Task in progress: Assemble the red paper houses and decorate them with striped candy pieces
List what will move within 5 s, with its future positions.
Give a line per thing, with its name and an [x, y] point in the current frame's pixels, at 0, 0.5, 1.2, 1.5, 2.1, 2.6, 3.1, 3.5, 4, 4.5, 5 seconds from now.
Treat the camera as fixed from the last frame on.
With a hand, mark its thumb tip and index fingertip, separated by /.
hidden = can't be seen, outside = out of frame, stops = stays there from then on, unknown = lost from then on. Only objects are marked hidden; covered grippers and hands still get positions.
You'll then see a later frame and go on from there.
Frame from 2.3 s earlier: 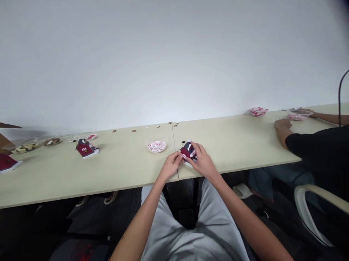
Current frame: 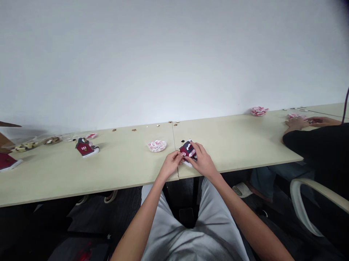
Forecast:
left hand: [184, 153]/[184, 159] [184, 154]/[180, 155] [186, 157]/[183, 143] [184, 157]/[181, 142] [184, 156]/[182, 142] [186, 157]/[180, 141] [186, 156]/[180, 142] [184, 155]/[179, 142] [183, 155]/[178, 142] [184, 156]/[180, 142] [185, 156]/[181, 142]
right hand: [187, 156]/[190, 142] [189, 156]/[189, 142] [190, 157]/[188, 144] [188, 158]/[188, 143] [189, 158]/[186, 143] [189, 157]/[189, 142] [189, 158]/[188, 142] [188, 157]/[189, 143] [189, 156]/[187, 147] stops

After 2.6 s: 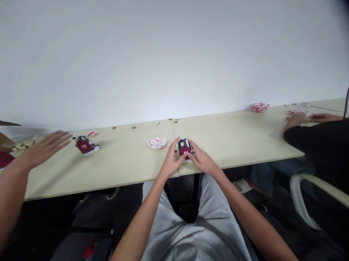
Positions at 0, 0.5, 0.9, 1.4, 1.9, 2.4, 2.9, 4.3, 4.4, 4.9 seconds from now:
right hand: [189, 154]/[188, 139] [189, 155]/[188, 140] [188, 154]/[189, 140] [189, 153]/[187, 145] [188, 156]/[187, 147] stops

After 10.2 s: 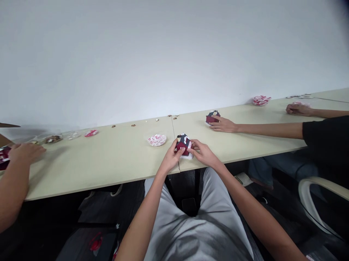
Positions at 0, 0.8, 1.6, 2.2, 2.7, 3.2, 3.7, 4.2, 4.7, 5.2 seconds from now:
red paper house with dark roof: [183, 146] [183, 146] [131, 156] [90, 147] [86, 148] stops
red paper house with dark roof: [213, 118] [213, 118] [213, 118] [205, 121] [190, 134] [189, 141] [191, 141] stops
small striped candy piece: hidden hidden hidden hidden hidden hidden [178, 137] [179, 140] [185, 143] [185, 143]
left hand: [185, 147]/[183, 139] [185, 148]/[184, 139] [131, 161]/[122, 153] [88, 144]/[76, 147] [157, 137]/[157, 137] [157, 134]/[156, 135] [177, 137]/[180, 136] [180, 140]/[182, 141] [187, 140]/[185, 142] [187, 141]/[185, 142]
right hand: [189, 149]/[187, 143] [188, 149]/[185, 143] [210, 120]/[219, 110] [205, 125]/[209, 114] [188, 135]/[194, 127] [187, 143]/[194, 131] [190, 142]/[191, 131] [190, 144]/[191, 130] stops

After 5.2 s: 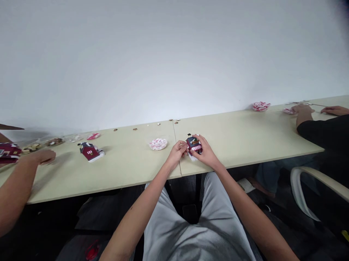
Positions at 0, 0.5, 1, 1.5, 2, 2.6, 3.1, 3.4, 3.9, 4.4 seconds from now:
red paper house with dark roof: [194, 147] [195, 148] [190, 153] stops
left hand: [189, 145]/[187, 146] [189, 147]/[186, 139] [190, 158]/[189, 140] stops
right hand: [193, 151]/[192, 136] [194, 152]/[195, 134] [194, 158]/[193, 137] [195, 156]/[192, 149] [196, 157]/[193, 148] [195, 157]/[191, 148] [195, 157]/[192, 152] stops

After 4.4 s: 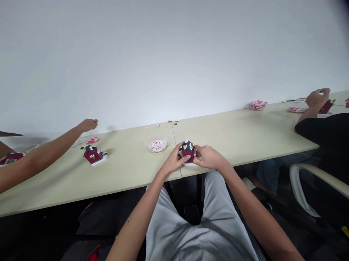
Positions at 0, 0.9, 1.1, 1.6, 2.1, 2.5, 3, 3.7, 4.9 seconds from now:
red paper house with dark roof: [188, 152] [188, 153] [188, 153] [189, 153] [188, 153] [189, 153] [188, 152] [164, 162] [96, 156]
left hand: [190, 156]/[186, 142] [189, 156]/[187, 142] [190, 156]/[187, 142] [190, 156]/[187, 142] [190, 156]/[187, 142] [190, 156]/[187, 142] [190, 156]/[187, 142] [163, 165]/[159, 150] [100, 154]/[89, 154]
right hand: [193, 157]/[194, 154] [193, 158]/[191, 149] [193, 157]/[191, 149] [193, 157]/[192, 149] [193, 157]/[190, 148] [193, 157]/[190, 149] [192, 157]/[190, 148] [192, 161]/[191, 147] [190, 160]/[188, 152]

